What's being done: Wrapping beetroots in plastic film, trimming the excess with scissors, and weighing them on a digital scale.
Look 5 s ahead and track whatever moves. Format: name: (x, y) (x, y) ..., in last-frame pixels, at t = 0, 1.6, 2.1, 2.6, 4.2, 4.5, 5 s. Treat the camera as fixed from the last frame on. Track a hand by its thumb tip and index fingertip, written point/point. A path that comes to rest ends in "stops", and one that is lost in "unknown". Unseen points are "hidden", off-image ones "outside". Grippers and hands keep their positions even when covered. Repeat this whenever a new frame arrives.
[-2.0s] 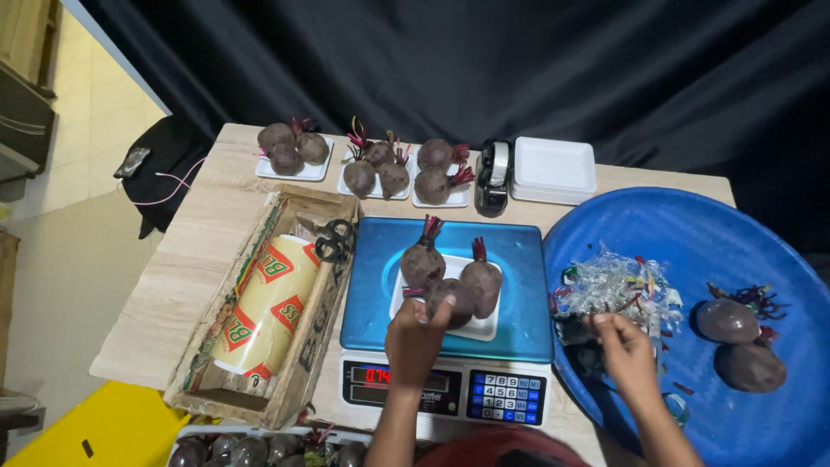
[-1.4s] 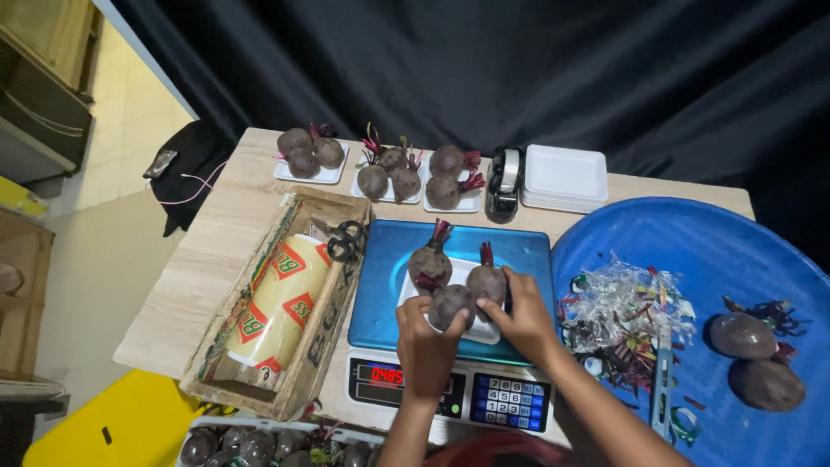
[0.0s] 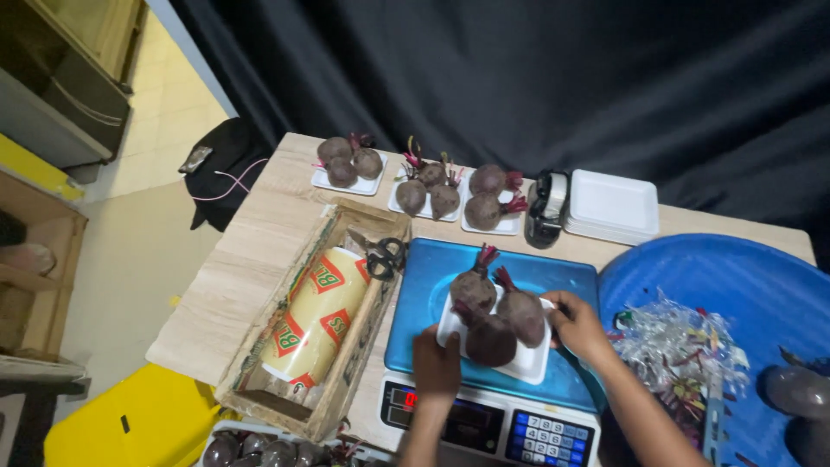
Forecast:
white foam tray with three beetroots: (495, 327) (257, 201) (271, 207) (287, 213) (294, 206) stops
white foam tray: (612, 202) (612, 202) (612, 202) (612, 202) (623, 202) (657, 163) (549, 300)
bare beetroot with short red stems: (812, 441) (812, 441) (812, 441) (812, 441) (812, 441) (812, 441) outside
left hand: (453, 333)/(451, 332) (223, 194)/(220, 194) (250, 189)/(235, 207) (257, 206)/(251, 232) (624, 218)/(622, 221) (656, 213)/(671, 197) (546, 355)/(565, 333)
right hand: (548, 306)/(540, 303) (638, 347)/(630, 325) unknown

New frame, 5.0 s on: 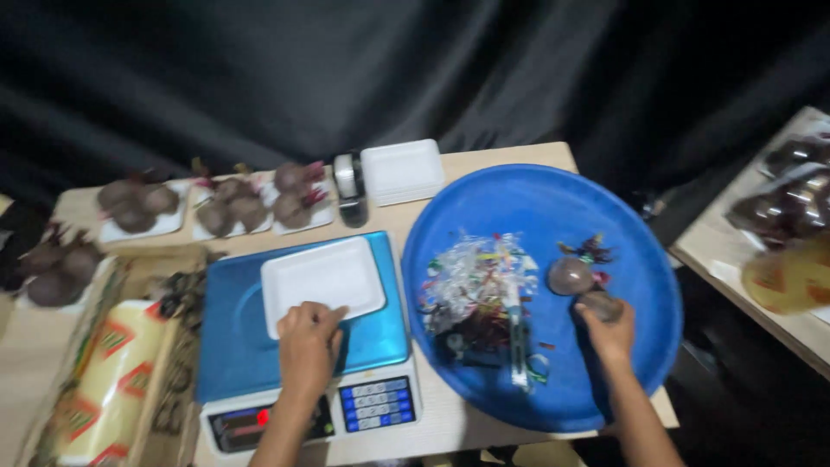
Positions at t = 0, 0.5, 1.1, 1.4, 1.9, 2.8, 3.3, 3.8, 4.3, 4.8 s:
white foam tray: (323, 284) (316, 303) stops
bare beetroot with short red stems: (598, 307) (481, 318) (294, 309) (296, 307) (298, 311) stops
plastic-wrapped beetroot with long stems: (569, 276) (569, 276) (569, 276) (569, 276) (569, 276) (504, 294) (490, 327) (485, 336) (479, 342) (467, 339)
left hand: (339, 334)/(346, 308) (371, 354)/(357, 315) (321, 321)/(269, 294) (326, 314)/(273, 294) (326, 323)/(269, 294) (502, 319)/(472, 284) (503, 346)/(473, 309) (515, 360)/(473, 317) (515, 368)/(471, 323) (507, 366)/(454, 323)
right hand: (580, 306)/(591, 301) (481, 325)/(496, 294) (358, 349)/(348, 332) (364, 351)/(357, 335) (483, 301)/(491, 279) (501, 313)/(519, 276) (525, 314)/(518, 305) (508, 326)/(503, 309) (505, 323)/(497, 317) (560, 315)/(551, 322)

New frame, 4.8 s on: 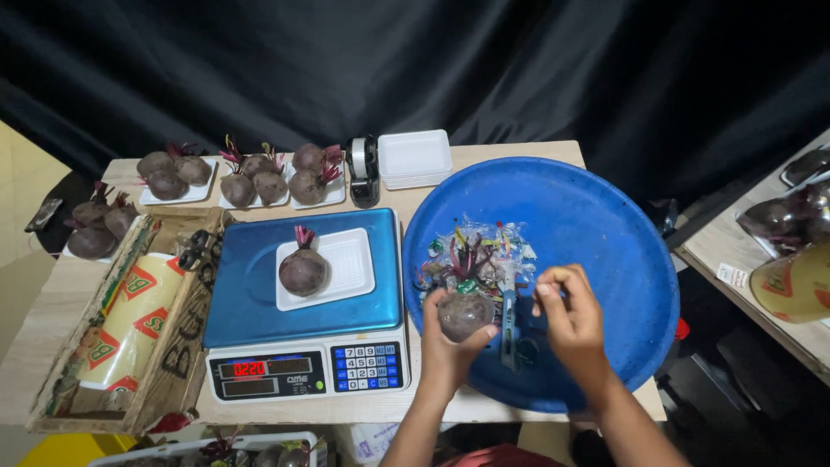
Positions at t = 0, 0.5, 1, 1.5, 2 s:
plastic-wrapped beetroot with long stems: (464, 315) (466, 316) (469, 320) (495, 354) (447, 318)
left hand: (494, 331)/(450, 291) (485, 330)/(457, 293) (497, 339)/(453, 296) (507, 389)/(509, 327) (433, 312)/(452, 299)
right hand: (547, 283)/(538, 290) (490, 298)/(494, 308) (507, 290)/(510, 301) (505, 269)/(512, 269) (537, 326)/(553, 324)

